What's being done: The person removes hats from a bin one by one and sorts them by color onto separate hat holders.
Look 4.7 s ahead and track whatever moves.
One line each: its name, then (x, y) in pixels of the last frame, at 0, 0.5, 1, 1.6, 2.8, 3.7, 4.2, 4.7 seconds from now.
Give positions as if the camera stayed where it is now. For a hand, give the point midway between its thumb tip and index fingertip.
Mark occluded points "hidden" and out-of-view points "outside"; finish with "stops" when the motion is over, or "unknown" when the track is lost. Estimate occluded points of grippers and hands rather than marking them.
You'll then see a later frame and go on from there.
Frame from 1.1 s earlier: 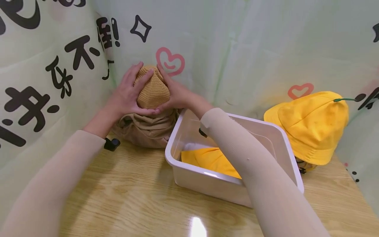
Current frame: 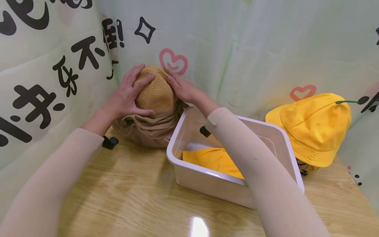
yellow bucket hat with green sprout: (212, 161) (212, 161) (212, 161) (212, 161) (212, 161) (228, 165) (228, 165) (231, 160)
left hand: (160, 96) (159, 96) (161, 94) (166, 94) (199, 147) stops
right hand: (172, 75) (162, 92) (163, 90) (178, 95) (210, 151) (218, 154) (228, 152) unknown

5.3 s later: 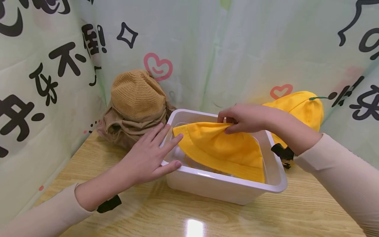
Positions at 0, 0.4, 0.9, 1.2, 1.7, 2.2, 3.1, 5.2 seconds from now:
yellow bucket hat with green sprout: (221, 148) (223, 135) (230, 123) (236, 118) (247, 110) (260, 104) (291, 87) hidden
right hand: (227, 132) (234, 117) (244, 104) (252, 97) (268, 87) (282, 80) (325, 58) unknown

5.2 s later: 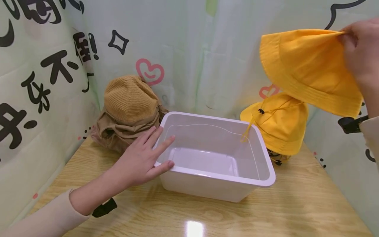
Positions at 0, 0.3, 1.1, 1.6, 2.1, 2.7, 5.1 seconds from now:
yellow bucket hat with green sprout: hidden (307, 72) (317, 60) (299, 88) (304, 73) (287, 96) (289, 104)

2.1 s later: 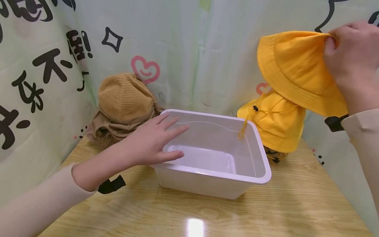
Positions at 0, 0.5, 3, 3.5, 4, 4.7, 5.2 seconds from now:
yellow bucket hat with green sprout: (301, 70) (284, 93) (285, 102) (287, 100) (287, 110) (282, 106) (282, 107)
left hand: (191, 140) (240, 101) (287, 90) (287, 91) (294, 103) (282, 109) (283, 108)
right hand: (330, 43) (300, 66) unknown

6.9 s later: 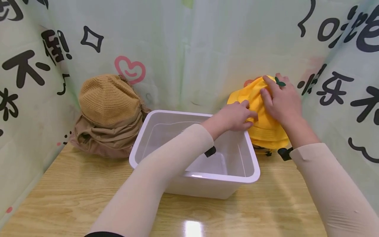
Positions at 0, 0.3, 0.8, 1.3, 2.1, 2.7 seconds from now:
left hand: (259, 121) (264, 105) (269, 102) (277, 101) (266, 109) unknown
right hand: (268, 83) (272, 100) (256, 122) (255, 129) (268, 81) unknown

